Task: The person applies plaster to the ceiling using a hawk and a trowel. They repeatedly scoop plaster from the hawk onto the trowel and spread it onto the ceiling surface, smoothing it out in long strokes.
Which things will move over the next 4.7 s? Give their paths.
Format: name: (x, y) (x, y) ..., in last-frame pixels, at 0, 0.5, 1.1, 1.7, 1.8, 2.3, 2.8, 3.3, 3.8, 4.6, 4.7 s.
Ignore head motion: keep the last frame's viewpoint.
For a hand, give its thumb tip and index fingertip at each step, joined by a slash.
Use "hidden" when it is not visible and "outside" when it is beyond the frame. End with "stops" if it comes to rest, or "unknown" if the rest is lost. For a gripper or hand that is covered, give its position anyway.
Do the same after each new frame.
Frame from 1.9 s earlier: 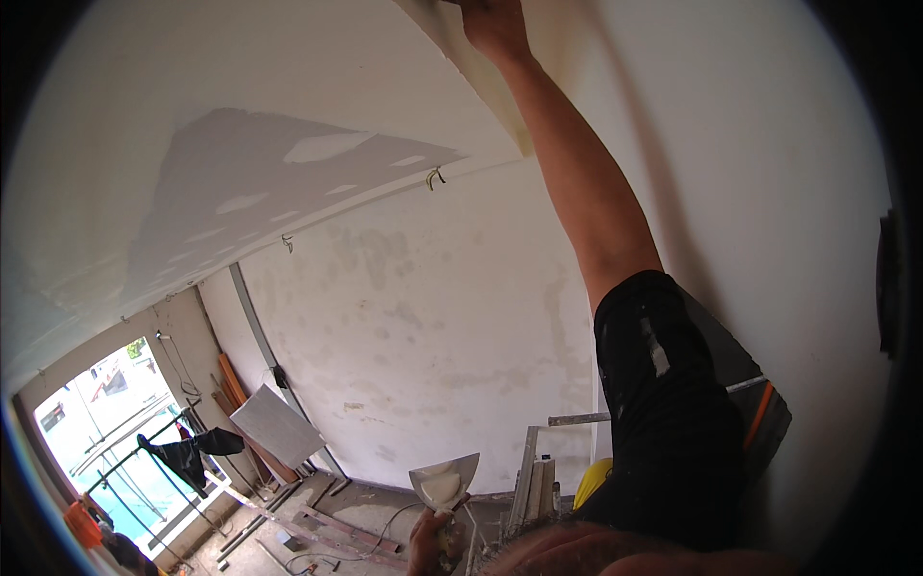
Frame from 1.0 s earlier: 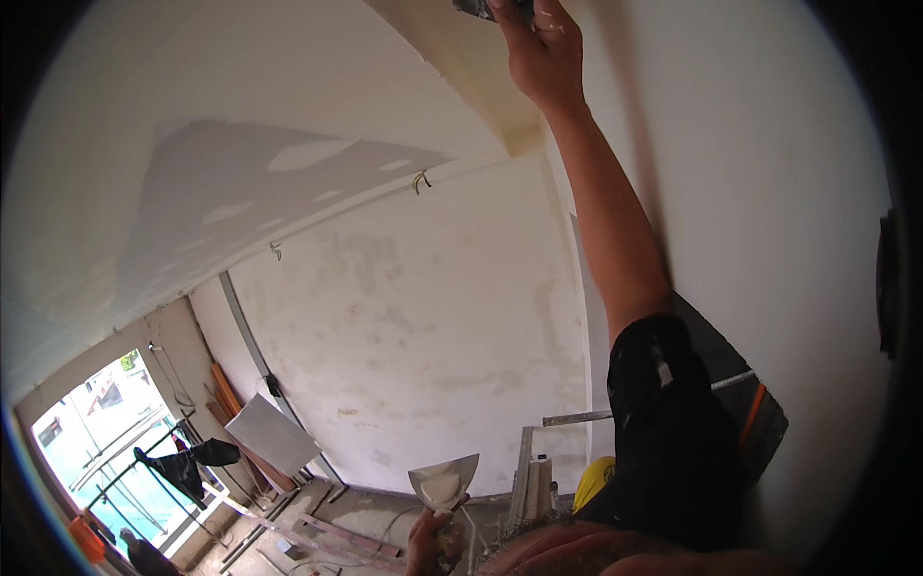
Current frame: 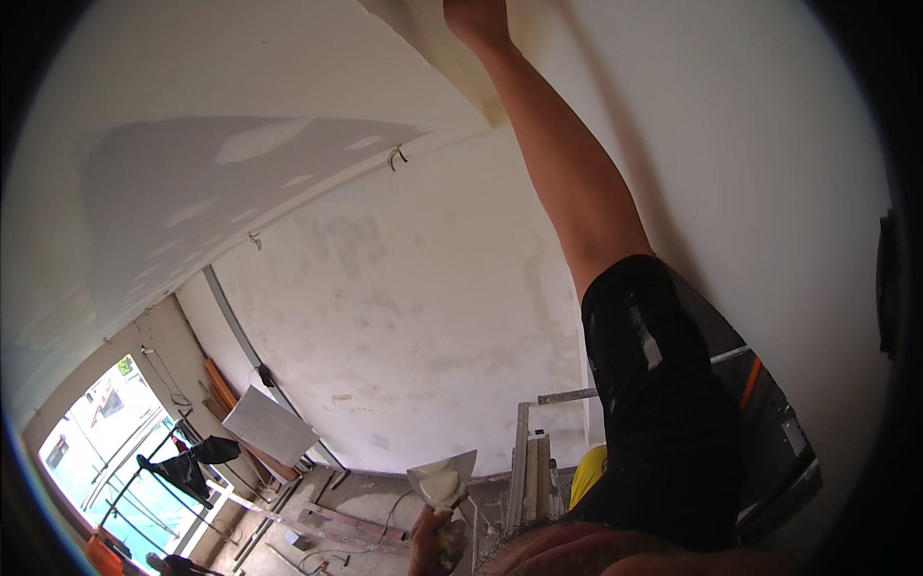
triangular putty knife with handle: (443, 484) (446, 482) (445, 480) (445, 479) (446, 480) (443, 478) (444, 478) (445, 479) (442, 477) (446, 456) (445, 454)
dark rectangular plastering blade: hidden hidden hidden hidden (386, 7) (387, 8) (389, 8) (391, 9) (474, 27) (478, 423) (478, 418)
left hand: (444, 510)/(451, 499) (443, 508)/(449, 496) (445, 509)/(449, 494) (446, 508)/(449, 492) (447, 508)/(448, 492) (445, 509)/(446, 491) (448, 509)/(447, 490) (448, 508)/(447, 487) (442, 504)/(440, 480) (429, 484)/(444, 455) (428, 483)/(438, 453)
right hand: outside outside outside outside outside outside outside outside (477, 48)/(479, 17) (492, 420)/(478, 420) (493, 417)/(478, 417)

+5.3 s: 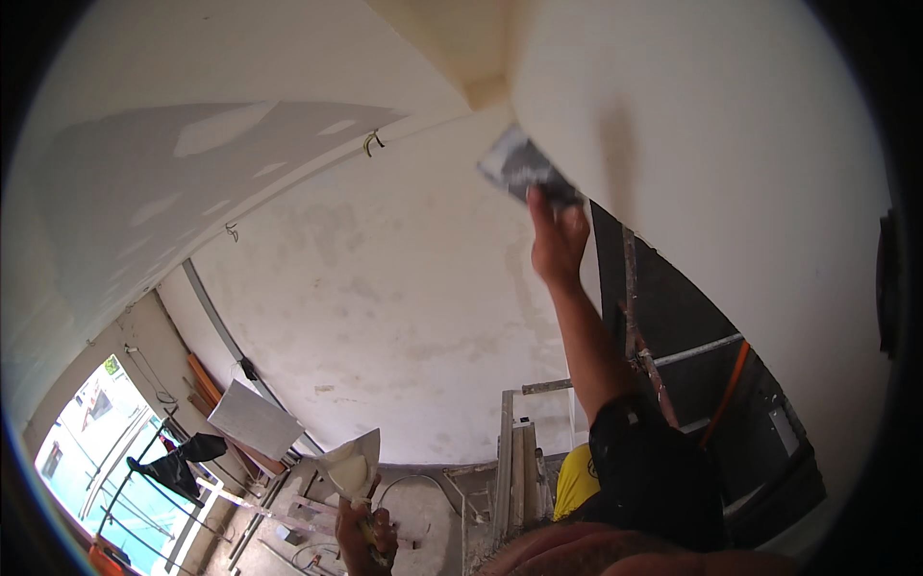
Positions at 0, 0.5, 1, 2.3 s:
dark rectangular plastering blade: (525, 168) hidden hidden (466, 13)
right hand: (531, 194)/(535, 174) outside outside outside

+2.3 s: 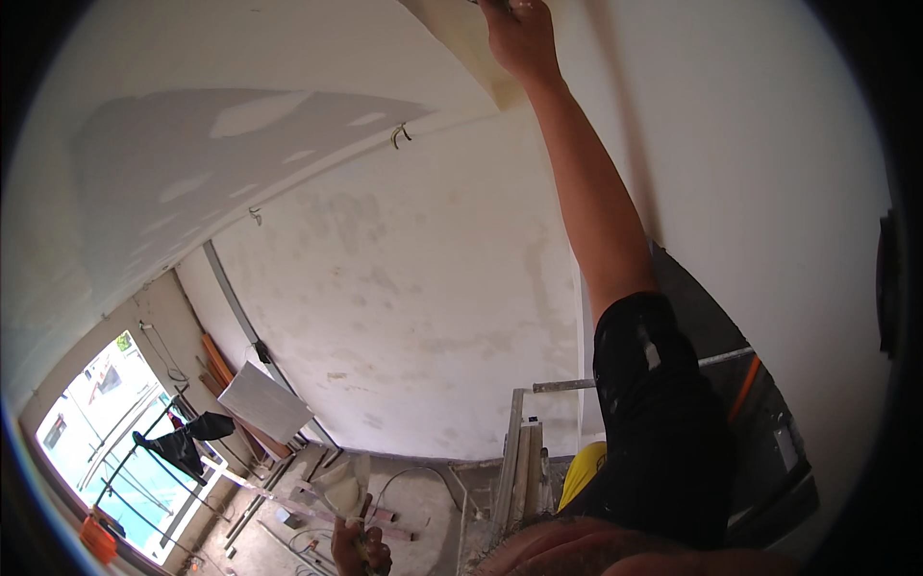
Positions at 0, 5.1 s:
triangular putty knife with handle: (346, 492) (570, 340)
left hand: (337, 518)/(356, 515) (547, 345)/(561, 350)

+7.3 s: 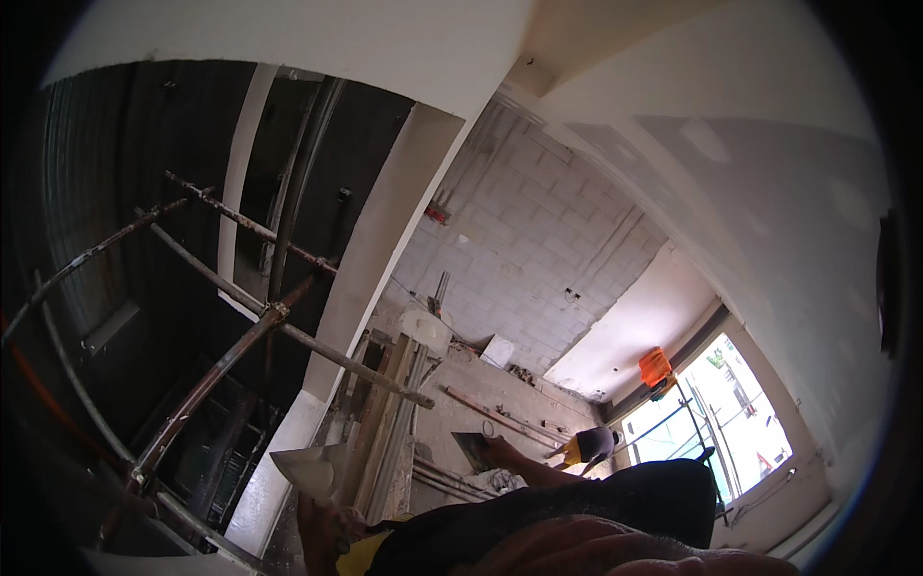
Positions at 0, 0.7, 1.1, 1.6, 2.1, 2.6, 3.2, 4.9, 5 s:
triangular putty knife with handle: (314, 474) (314, 482) (312, 479) (315, 482) (327, 493) (316, 475) (297, 457) (345, 396) (345, 395)
dark rectangular plastering blade: (475, 451) (480, 462) (470, 463) (462, 451) (443, 455) (437, 451) (423, 429) (374, 407) (374, 403)
left hand: (335, 507)/(325, 482) (335, 516)/(322, 490) (336, 514)/(324, 491) (337, 514)/(325, 495) (350, 521)/(338, 503) (337, 512)/(327, 488) (316, 485)/(309, 481) (378, 412)/(352, 403) (378, 412)/(352, 405)
right hand: (474, 447)/(473, 445) (477, 458)/(478, 454) (469, 459)/(470, 456) (461, 448)/(463, 448) (442, 452)/(442, 449) (443, 455)/(443, 453) (426, 430)/(424, 428) (376, 400)/(372, 402) (376, 401)/(372, 402)

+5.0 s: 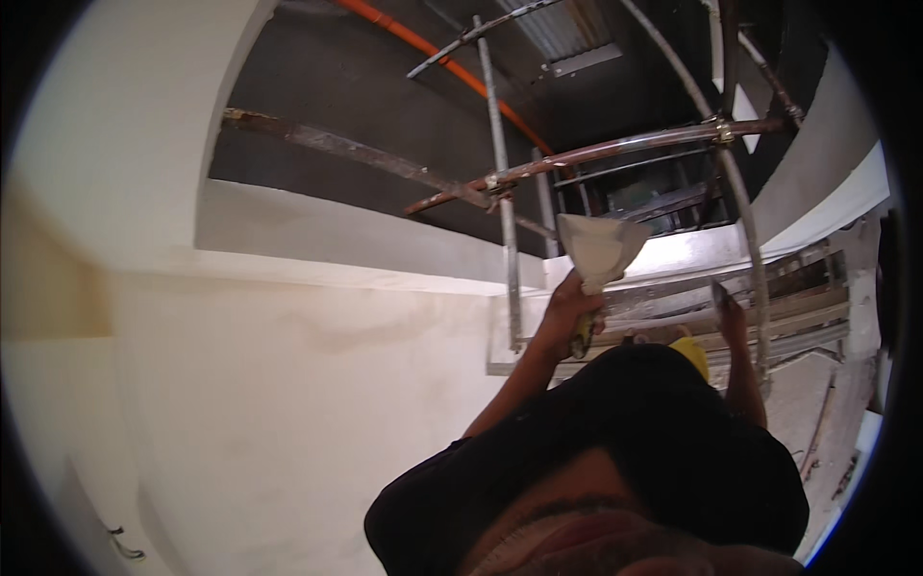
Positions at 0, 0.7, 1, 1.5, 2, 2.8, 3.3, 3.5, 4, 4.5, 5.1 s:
triangular putty knife with handle: (600, 253) (553, 257) (518, 289) (555, 373) (548, 383) (559, 453) (586, 444) (587, 436) (596, 452) (608, 448) (583, 456)
dark rectangular plastering blade: (720, 300) (724, 280) (731, 246) (697, 208) (643, 243) hidden hidden hidden (593, 313) (601, 318) (610, 325)
left hand: (600, 297)/(603, 267) (562, 293)/(564, 263) (541, 320)/(532, 294) (587, 392)/(563, 371) (582, 399)/(562, 380) (597, 457)/(564, 443) (623, 448)/(588, 434) (630, 440)/(594, 426) (644, 435)/(607, 420) (652, 437)/(620, 418) (618, 454)/(603, 432)
right hand: (722, 301)/(721, 297) (730, 281)/(733, 272) (733, 244)/(736, 239) (696, 206)/(696, 193) (648, 240)/(645, 238) unknown

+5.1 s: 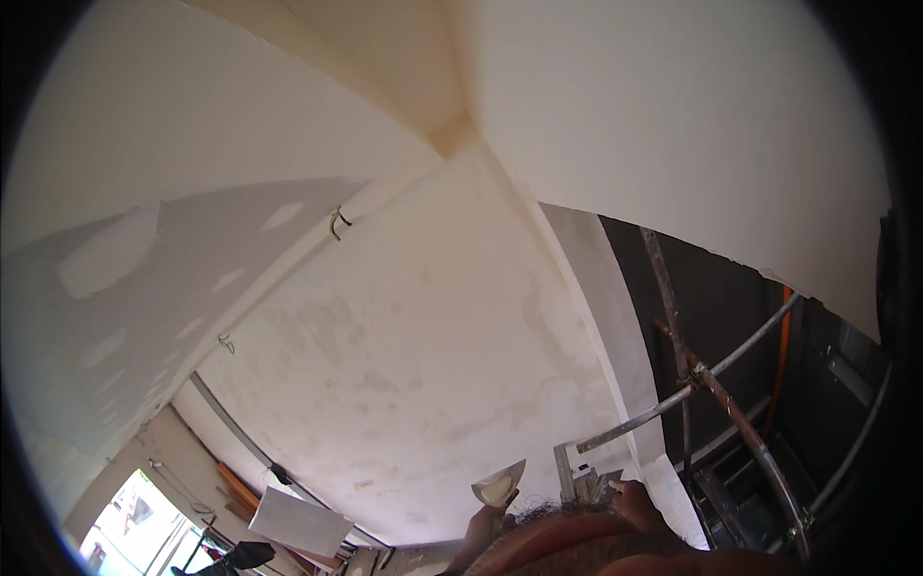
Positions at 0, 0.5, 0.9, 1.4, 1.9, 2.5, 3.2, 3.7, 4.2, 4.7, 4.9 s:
triangular putty knife with handle: (498, 488) (503, 489) (501, 484) (459, 438) (458, 444) (439, 418) (328, 339) (270, 259) (238, 250) (235, 235) (235, 237)
dark rectangular plastering blade: (598, 490) (608, 487) (614, 481) (572, 415) (482, 424) (485, 376) (555, 92) (459, 74) (372, 39) (335, 17) (328, 17)
left hand: (501, 510)/(517, 501) (504, 510)/(511, 495) (503, 506)/(505, 490) (484, 463)/(475, 450) (483, 465)/(477, 454) (440, 448)/(439, 432) (301, 355)/(301, 341) (245, 285)/(254, 270) (222, 270)/(234, 256) (227, 263)/(238, 249) (227, 263)/(238, 250)
right hand: (613, 498)/(612, 488) (612, 491)/(617, 473) (624, 483)/(624, 473) (581, 422)/(578, 407) (506, 425)/(491, 418) (497, 388)/(495, 374) (568, 127)/(548, 104) (463, 52)/(474, 30) (393, 2)/outside outside outside

